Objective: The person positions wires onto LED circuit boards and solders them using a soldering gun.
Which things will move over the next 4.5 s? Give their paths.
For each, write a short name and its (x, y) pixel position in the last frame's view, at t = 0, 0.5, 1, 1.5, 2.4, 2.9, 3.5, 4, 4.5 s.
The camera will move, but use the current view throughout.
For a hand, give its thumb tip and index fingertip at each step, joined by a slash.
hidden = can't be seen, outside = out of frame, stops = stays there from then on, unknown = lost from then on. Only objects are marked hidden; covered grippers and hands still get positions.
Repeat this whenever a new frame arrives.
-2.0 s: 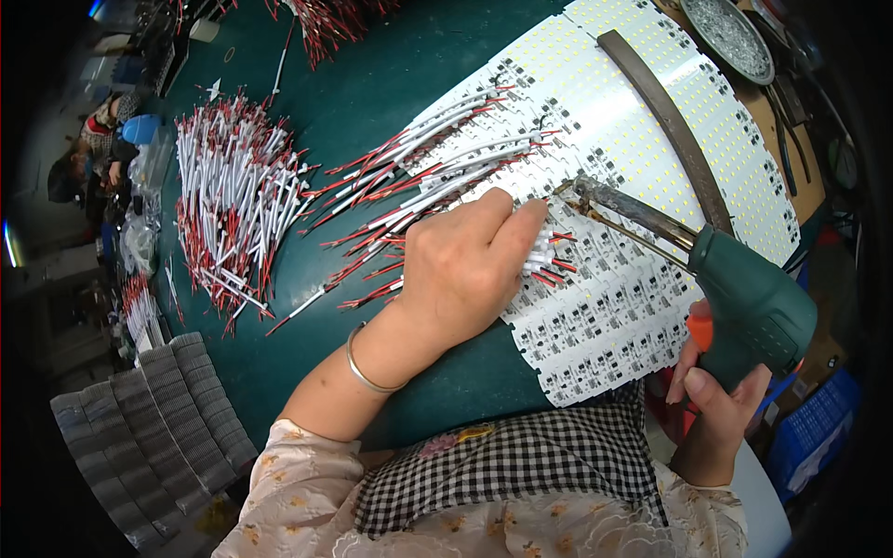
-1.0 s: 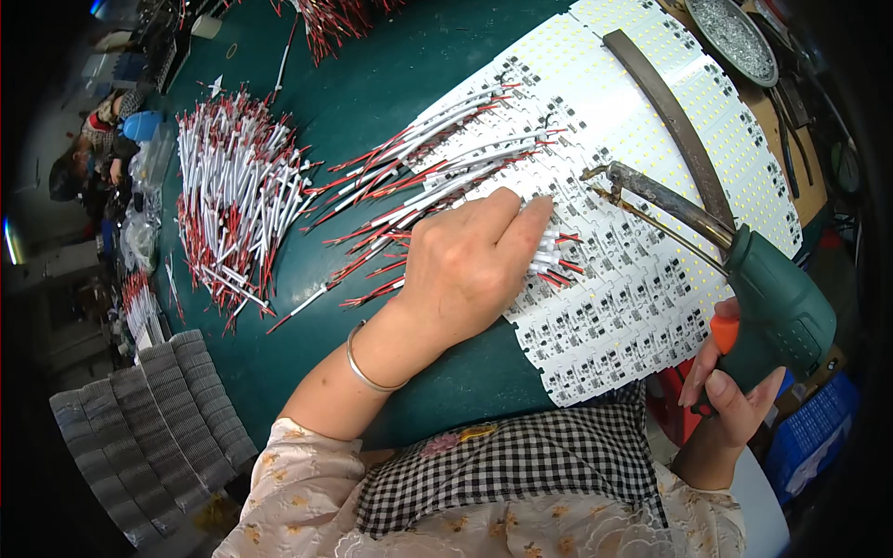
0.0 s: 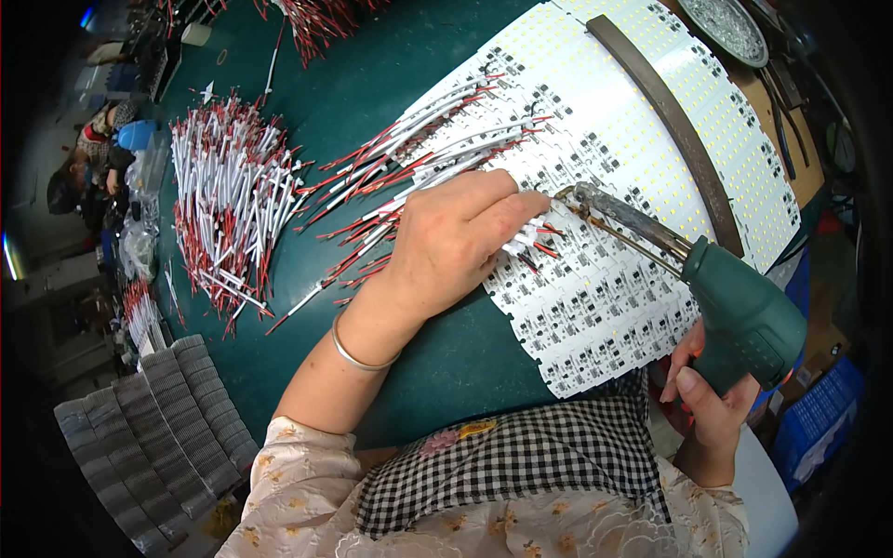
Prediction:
green soldering gun: (723, 286) (741, 286) (778, 257) (771, 259) (747, 258) (728, 260) (769, 272) (758, 278) (733, 259)
small bunch of white and red wires: (522, 237) (524, 241) (519, 245) (537, 208) (545, 238) (550, 246) (537, 223) (522, 200) (516, 200)
left hand: (496, 221)/(540, 198) (493, 222)/(539, 200) (495, 220)/(539, 182) (494, 208)/(544, 171) (505, 230)/(549, 187) (514, 232)/(543, 190) (492, 221)/(549, 180) (481, 210)/(540, 175) (484, 208)/(534, 180)
right hand: (680, 374)/(700, 309) (697, 372)/(721, 299) (740, 350)/(748, 276) (724, 359)/(748, 276) (710, 354)/(728, 278) (687, 355)/(703, 293) (729, 359)/(743, 287) (712, 374)/(737, 294) (694, 358)/(723, 275)

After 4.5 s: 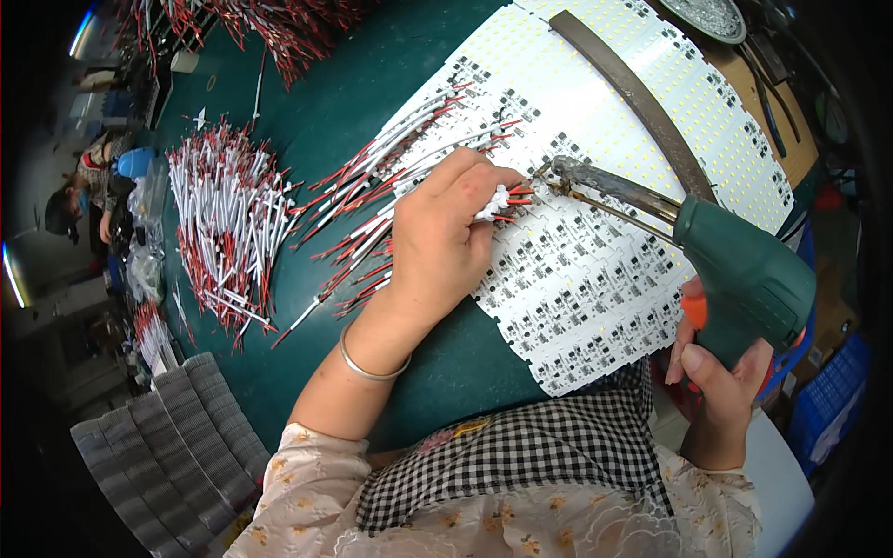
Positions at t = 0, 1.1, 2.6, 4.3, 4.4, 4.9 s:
green soldering gun: (721, 247) (710, 249) (716, 281) (760, 246) (759, 245) (744, 245)
small bunch of white and red wires: (494, 205) (504, 223) (517, 235) (537, 216) stops
left hand: (465, 215)/(510, 184) (466, 227)/(519, 190) (493, 217)/(530, 193) (486, 209)/(535, 175) stops
right hand: (685, 352)/(712, 263) (673, 351)/(695, 272) (674, 367)/(685, 322) (718, 348)/(742, 261) (714, 349)/(743, 260) (702, 349)/(729, 261)

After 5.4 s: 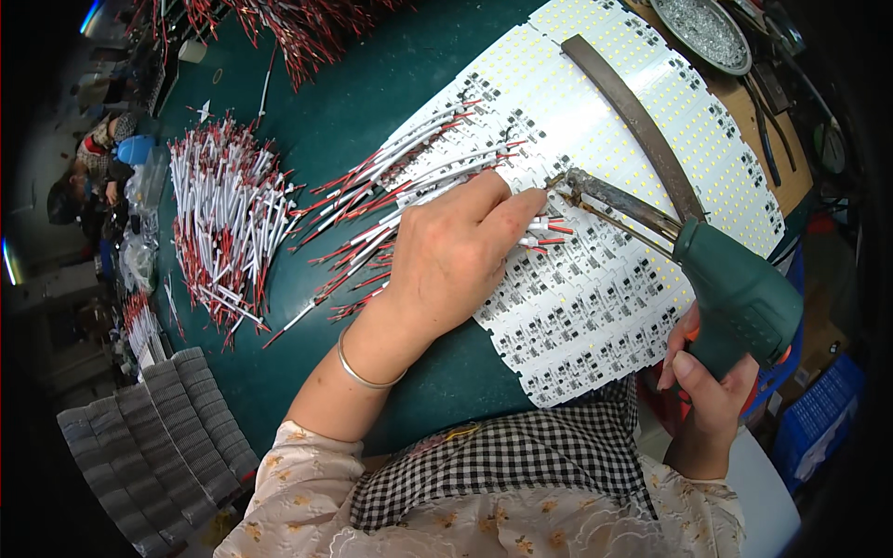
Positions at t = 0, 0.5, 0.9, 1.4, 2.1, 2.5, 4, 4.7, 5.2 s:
green soldering gun: (717, 269) (755, 262) (748, 286) (715, 300) (767, 257) (803, 234) (724, 260) (765, 265) (735, 286)
small bunch of white and red wires: (532, 232) (536, 232) (525, 236) (529, 245) (560, 226) (507, 161) (542, 230) stops
left hand: (486, 224)/(537, 195) (486, 226)/(540, 195) (489, 224)/(545, 200) (491, 231)/(546, 209) (539, 232)/(551, 205) (482, 181)/(499, 134) (503, 221)/(552, 185) (502, 215)/(549, 182) (511, 212)/(557, 196)
right hand: (678, 360)/(696, 288) (711, 351)/(725, 283) (706, 379)/(730, 299) (672, 381)/(689, 321) (726, 350)/(747, 278) (752, 323)/(772, 248) (689, 349)/(708, 273) (727, 351)/(738, 281) (691, 370)/(710, 304)

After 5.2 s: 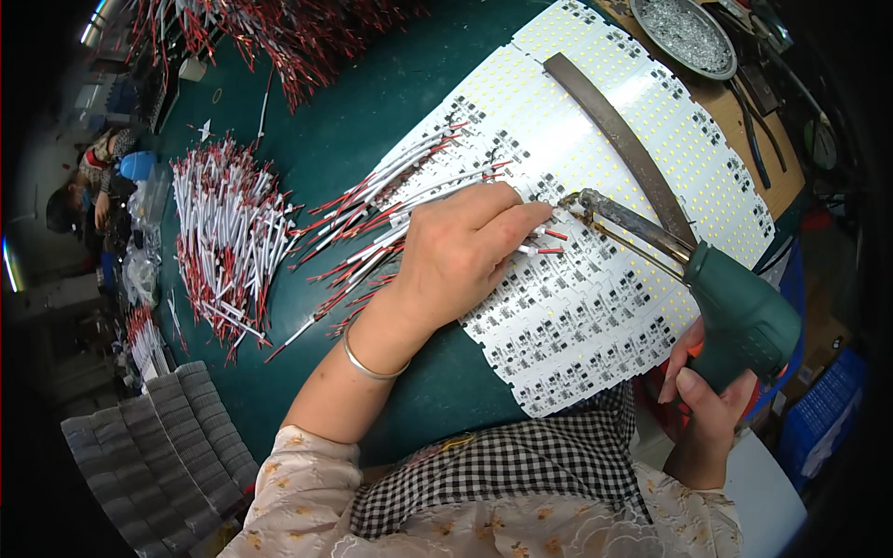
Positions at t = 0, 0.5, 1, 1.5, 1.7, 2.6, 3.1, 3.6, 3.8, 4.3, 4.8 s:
green soldering gun: (723, 290) (746, 282) (802, 140) (810, 231) (822, 311) (671, 359) (663, 352) (644, 350) (663, 350) (679, 357) (675, 361)
small bunch of white and red wires: (529, 244) (538, 242) (537, 225) (418, 313) (411, 340) (466, 357) (466, 360) (465, 364) (466, 363) (448, 345) (445, 341)
left hand: (498, 228)/(541, 211) (505, 231)/(547, 208) (512, 225)/(533, 199) (408, 304)/(420, 283) (394, 332)/(408, 318) (443, 339)/(462, 321) (442, 340)/(463, 319) (436, 340)/(462, 317) (437, 340)/(462, 317) (439, 326)/(458, 316) (446, 328)/(460, 320)
right hand: (681, 376)/(698, 309) (699, 368)/(718, 299) (774, 180)/(779, 145) (777, 295)/(798, 254) (754, 387)/(793, 327) (620, 441)/(655, 362) (614, 431)/(643, 364) (602, 426)/(623, 379) (610, 430)/(635, 370) (628, 435)/(654, 368) (622, 441)/(649, 381)

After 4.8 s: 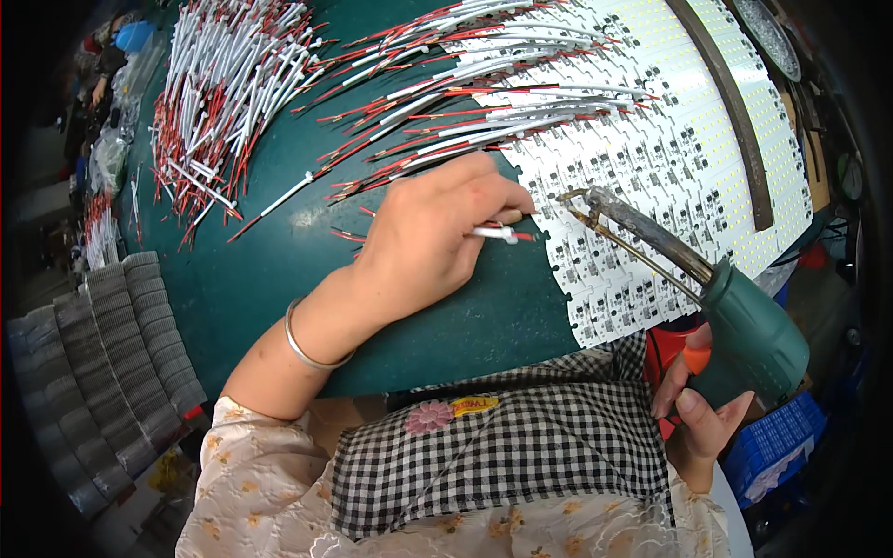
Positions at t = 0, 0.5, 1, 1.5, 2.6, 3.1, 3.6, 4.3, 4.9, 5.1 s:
green soldering gun: (739, 306) (719, 316) (704, 319) (756, 306) (749, 291) (732, 292) (719, 292) (756, 291) (733, 317) (721, 320)
small bunch of white and red wires: (488, 232) (509, 255) (509, 255) (510, 261) (531, 238) (529, 237) (529, 240) (533, 243) stops
left hand: (490, 217)/(518, 206) (469, 231)/(525, 211) (472, 232)/(526, 211) (479, 235)/(527, 214) (488, 207)/(537, 192) (496, 205)/(534, 190) (506, 209)/(529, 190) (506, 212)/(527, 194) (504, 217)/(542, 206) (510, 218)/(538, 205)
right hand: (686, 386)/(699, 328) (668, 393)/(682, 343) (648, 394)/(670, 347) (694, 384)/(710, 315) (697, 373)/(713, 305) (683, 370)/(697, 313) (669, 369)/(683, 318) (696, 371)/(714, 306) (682, 385)/(694, 337) (670, 388)/(686, 351)

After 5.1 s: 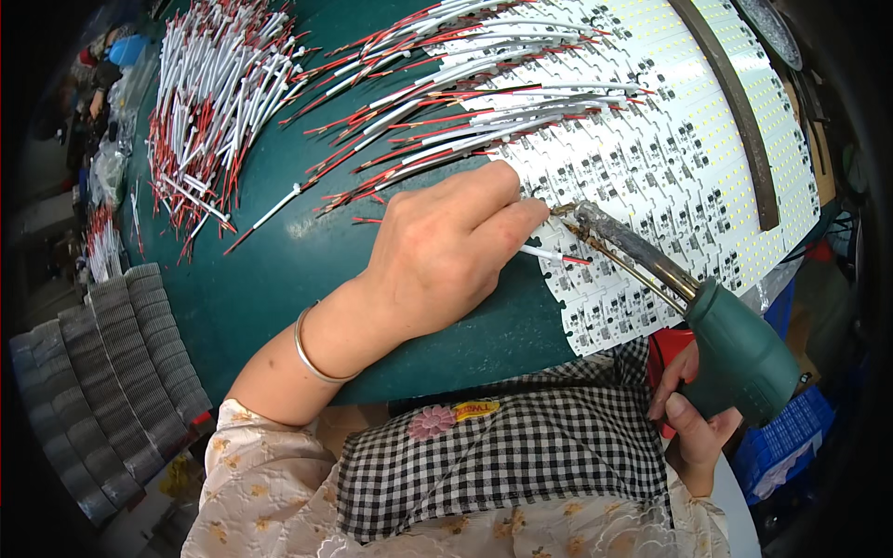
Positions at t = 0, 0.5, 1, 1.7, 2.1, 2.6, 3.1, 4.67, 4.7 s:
green soldering gun: (726, 325) (774, 309) (786, 302) (760, 298) (751, 290) (741, 289) (763, 295) (774, 304) (777, 305)
small bunch of white and red wires: (530, 250) (538, 253) (560, 214) (497, 200) (499, 198) (506, 198) (507, 198) (526, 197) (528, 195)
left hand: (502, 224)/(530, 210) (496, 224)/(539, 209) (514, 223)/(558, 184) (496, 206)/(545, 192) (497, 206)/(548, 189) (502, 206)/(546, 190) (511, 205)/(546, 188) (512, 209)/(560, 198) (513, 210)/(561, 197)
right hand: (670, 397)/(689, 357) (704, 399)/(720, 324) (724, 391)/(740, 311) (707, 388)/(725, 311) (697, 378)/(715, 307) (682, 383)/(701, 317) (695, 377)/(714, 312) (718, 380)/(735, 309) (720, 382)/(737, 308)

